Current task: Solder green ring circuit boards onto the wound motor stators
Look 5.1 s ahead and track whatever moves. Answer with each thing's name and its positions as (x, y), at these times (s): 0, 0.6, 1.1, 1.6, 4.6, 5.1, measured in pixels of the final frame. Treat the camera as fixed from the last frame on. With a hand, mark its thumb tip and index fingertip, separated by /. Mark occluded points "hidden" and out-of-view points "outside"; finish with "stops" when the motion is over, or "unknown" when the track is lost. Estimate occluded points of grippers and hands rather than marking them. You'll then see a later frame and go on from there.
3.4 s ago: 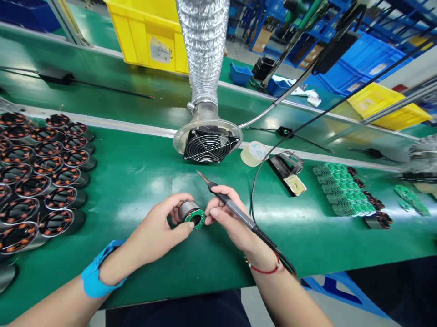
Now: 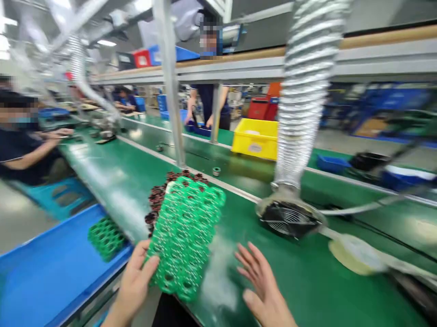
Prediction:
stack of green ring circuit board panels: (184, 236) (282, 288) (293, 321) (266, 280) hidden hidden
left hand: (162, 254)/(159, 249) (278, 278)/(276, 269) (283, 315)/(305, 317) (275, 282)/(284, 275) unknown
right hand: (250, 290)/(247, 249) (304, 317)/(320, 276) (302, 314)/(304, 294) (331, 290)/(339, 269) unknown

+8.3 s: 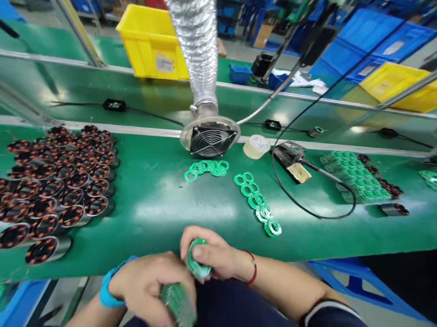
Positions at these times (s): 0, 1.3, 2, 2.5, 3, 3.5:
stack of green ring circuit board panels: (184, 286) (197, 245) (182, 219) (203, 174) (209, 172) (205, 173)
stacked strips of green ring circuit boards: (257, 203) (257, 203) (257, 203) (257, 203) (268, 208) (262, 207)
right hand: (194, 244)/(182, 248) (195, 242)/(215, 243) (202, 216)/(214, 219) (201, 181)/(211, 169) (245, 181)/(252, 178) (235, 191)/(243, 181)

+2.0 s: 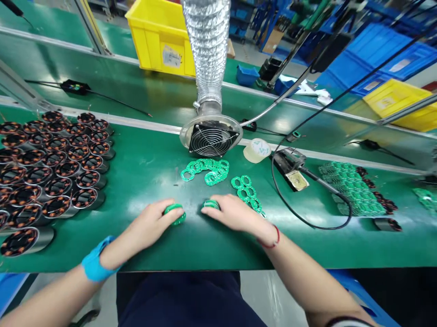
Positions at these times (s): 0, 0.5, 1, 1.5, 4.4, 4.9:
stack of green ring circuit board panels: (175, 214) (201, 169) (207, 168) stops
stacked strips of green ring circuit boards: (249, 196) (249, 196) (265, 211) (259, 210) hidden (145, 253)
left hand: (186, 209)/(177, 222) (198, 171)/(195, 170) (202, 165)/(197, 162) (205, 187)/(204, 181) unknown
right hand: (196, 213)/(209, 217) (198, 177)/(211, 166) (244, 181)/(251, 178) (233, 190)/(241, 180) unknown

